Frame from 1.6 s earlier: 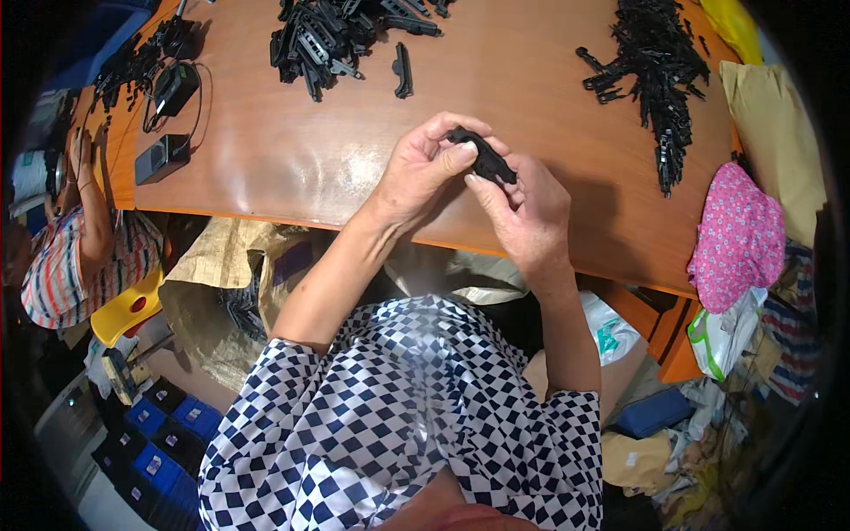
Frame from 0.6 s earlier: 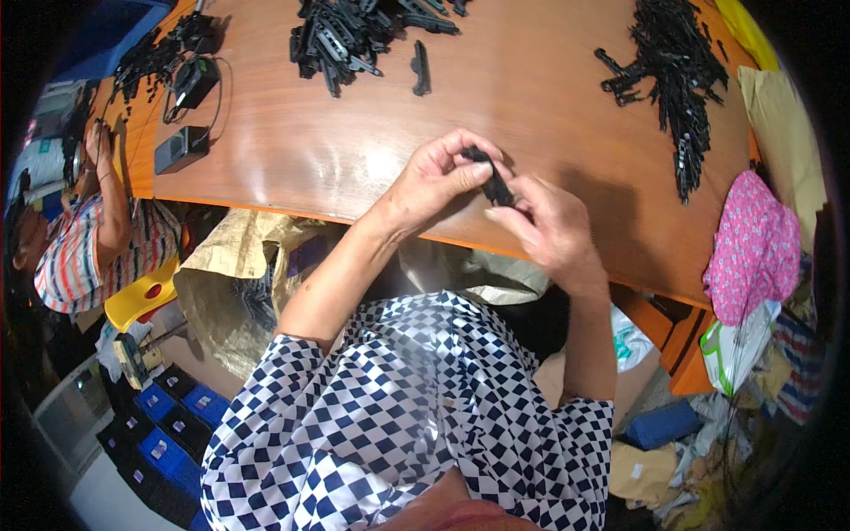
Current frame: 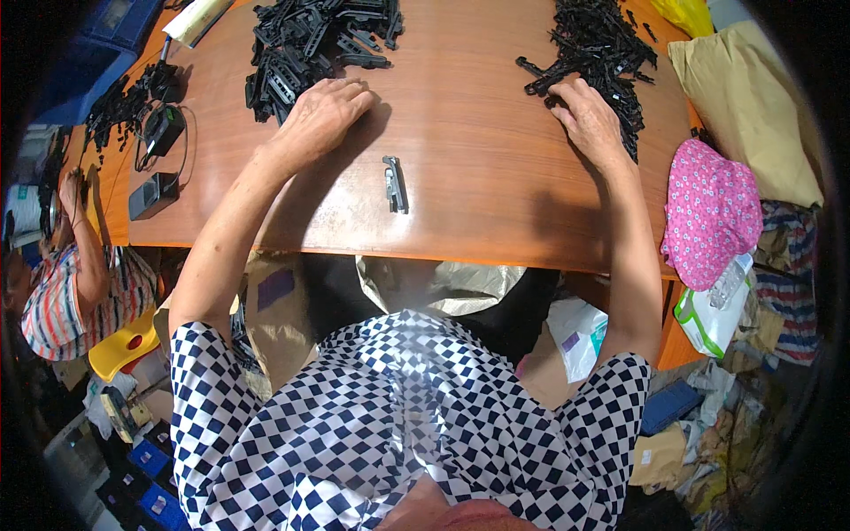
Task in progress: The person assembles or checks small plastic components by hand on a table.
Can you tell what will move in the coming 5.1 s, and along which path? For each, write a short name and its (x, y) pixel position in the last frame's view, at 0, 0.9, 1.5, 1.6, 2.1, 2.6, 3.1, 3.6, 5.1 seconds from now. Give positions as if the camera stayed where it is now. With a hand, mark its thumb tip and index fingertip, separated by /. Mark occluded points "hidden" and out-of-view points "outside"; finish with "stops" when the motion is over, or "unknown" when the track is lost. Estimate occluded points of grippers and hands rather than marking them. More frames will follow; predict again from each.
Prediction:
black plastic housing: (378, 115) (419, 136) (432, 159) (442, 163) (448, 148) (436, 163) stops
black plastic housing: hidden hidden hidden hidden hidden (386, 61) (452, 127) (472, 119) (501, 194)
thin black plastic lever: (529, 66) (529, 66) (529, 66) (529, 66) (529, 66) (520, 65) (472, 146) hidden hidden
left hand: (354, 109)/(366, 100) (422, 130)/(430, 121) (439, 153)/(443, 136) (443, 161)/(450, 144) (443, 133)/(444, 114) (361, 67)/(368, 57) (443, 149)/(463, 121) (485, 144)/(482, 124) (349, 52)/(367, 43)
right hand: (560, 107)/(558, 88) (445, 148)/(438, 133) (460, 167)/(464, 149) (449, 184)/(453, 163) (481, 150)/(486, 136) (524, 74)/(523, 64) (472, 152)/(463, 132) (488, 154)/(489, 142) (567, 98)/(559, 84)

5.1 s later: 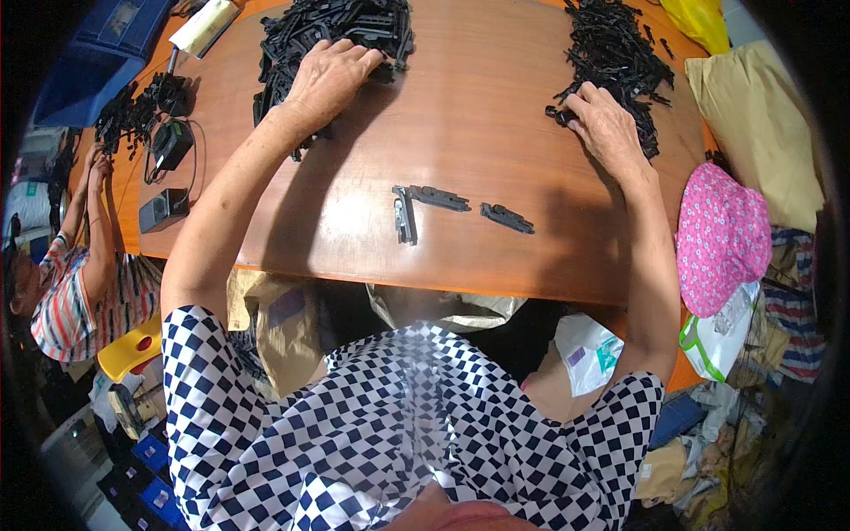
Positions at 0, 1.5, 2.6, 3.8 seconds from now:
black plastic housing: (382, 72) (477, 180) (454, 155) (480, 153)
thin black plastic lever: hidden (557, 144) (557, 144) (450, 190)
left hand: (352, 70)/(371, 60) (456, 168)/(482, 163) (444, 147)/(459, 130) (446, 181)/(436, 133)
right hand: (578, 119)/(571, 104) (486, 191)/(489, 182) (454, 172)/(474, 169) (460, 182)/(451, 159)

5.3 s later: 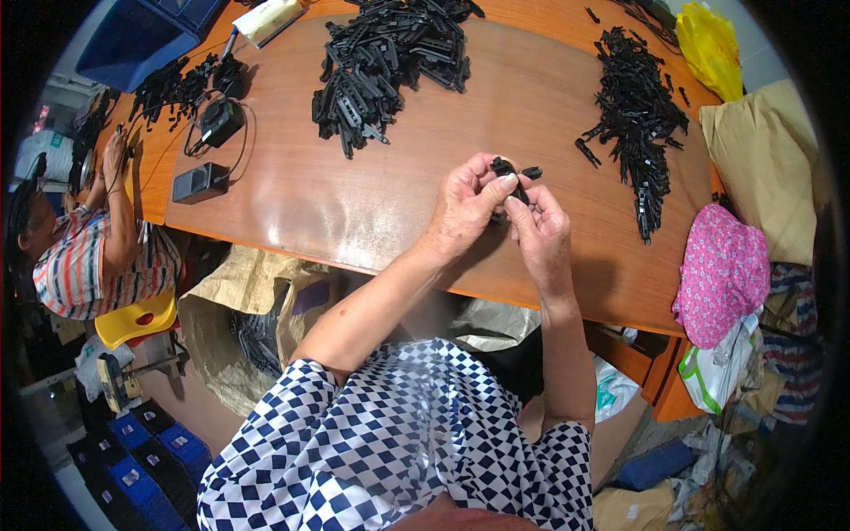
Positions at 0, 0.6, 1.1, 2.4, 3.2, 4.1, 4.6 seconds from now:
black plastic housing: (510, 181) (532, 202) stops
black plastic housing: hidden hidden (486, 134) (516, 186) (520, 214) stops
black plastic housing: hidden hidden hidden hidden hidden (518, 167) (520, 201)
thin black plastic lever: (587, 151) (583, 151) (515, 162) hidden hidden hidden hidden
left hand: (512, 179)/(515, 172) (426, 62)/(432, 52) (493, 114)/(502, 120) (521, 191)/(528, 180) (438, 77)/(461, 74) (510, 155)/(512, 137) (525, 205)/(529, 178)
right hand: (505, 200)/(506, 198) (588, 161)/(598, 153) (529, 178)/(523, 156) (513, 214)/(516, 200) (600, 139)/(593, 123) (541, 182)/(548, 175) (533, 229)/(537, 226)

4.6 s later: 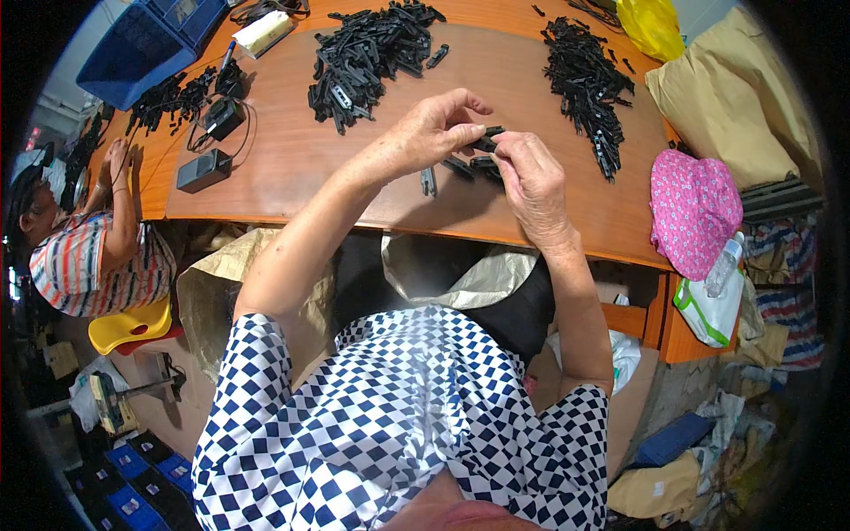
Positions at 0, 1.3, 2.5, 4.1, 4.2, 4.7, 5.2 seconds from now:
black plastic housing: (486, 139) (486, 135) (482, 158) hidden hidden hidden hidden
black plastic housing: (437, 56) (437, 56) (472, 93) (449, 183) (420, 158) (366, 140) (369, 144)
left hand: (489, 133)/(490, 120) (484, 117)/(493, 115) (477, 89)/(470, 95) (442, 162)/(447, 160) (421, 147)/(428, 146) (366, 125)/(378, 125) (363, 144)/(364, 134)
right hand: (501, 158)/(502, 148) (487, 148)/(496, 145) (598, 160)/(597, 162) (442, 179)/(442, 167) (425, 163)/(424, 153) (374, 144)/(368, 138) (366, 155)/(367, 135)

